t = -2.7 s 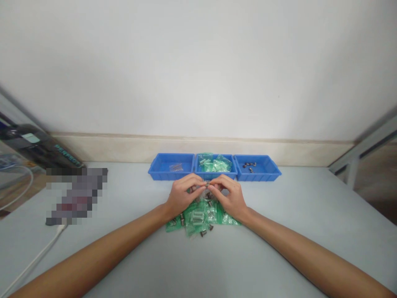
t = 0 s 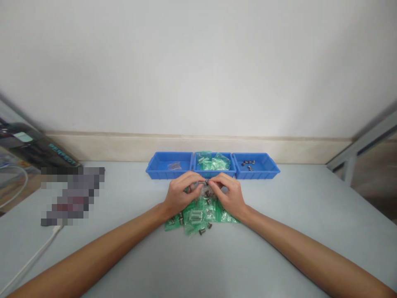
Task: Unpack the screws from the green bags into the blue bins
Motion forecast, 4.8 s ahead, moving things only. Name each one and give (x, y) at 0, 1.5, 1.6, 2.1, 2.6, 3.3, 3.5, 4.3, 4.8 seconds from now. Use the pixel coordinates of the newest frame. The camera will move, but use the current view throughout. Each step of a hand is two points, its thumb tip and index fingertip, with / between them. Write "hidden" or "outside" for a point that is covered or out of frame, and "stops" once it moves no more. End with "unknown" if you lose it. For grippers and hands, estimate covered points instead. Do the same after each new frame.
right hand: (210, 181)/(208, 185) (209, 182)/(206, 182) (209, 183)/(205, 183) (211, 181)/(207, 185) (211, 181)/(207, 185) (211, 182)/(205, 180) (210, 183)/(203, 180) (208, 184)/(202, 179) (206, 184)/(204, 182)

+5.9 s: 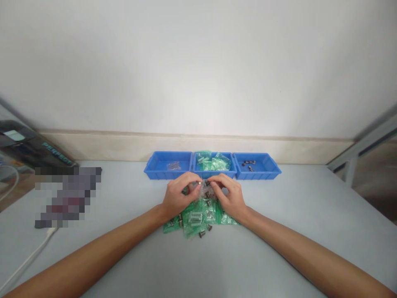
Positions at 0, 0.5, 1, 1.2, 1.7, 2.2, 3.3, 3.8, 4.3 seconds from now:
small dark metal screw: (207, 183) (208, 181) (206, 185) (206, 185) (207, 183) (208, 183) (209, 182) (234, 154) hidden
right hand: (213, 182)/(207, 183) (213, 183)/(207, 184) (208, 186)/(204, 184) (207, 187)/(205, 187) (210, 185)/(207, 185) (212, 182)/(208, 185) (210, 186)/(208, 184) (235, 153)/(234, 156) (246, 144)/(246, 146)

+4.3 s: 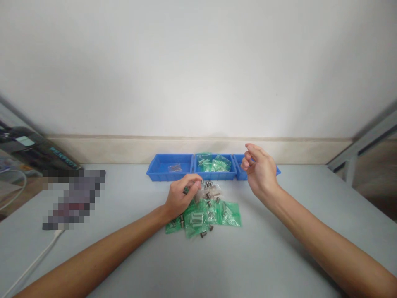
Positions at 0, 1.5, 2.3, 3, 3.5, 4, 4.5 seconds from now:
left hand: (197, 182)/(201, 181) (197, 182)/(201, 181) (198, 182)/(201, 182) (198, 182)/(201, 182) (198, 182)/(201, 182) (203, 184)/(204, 178) (205, 185)/(206, 181)
right hand: (244, 145)/(244, 147) (217, 184)/(213, 187) (212, 185)/(211, 189) (217, 187)/(215, 188) (213, 182)/(211, 183) (210, 184)/(207, 183) (211, 183)/(207, 184)

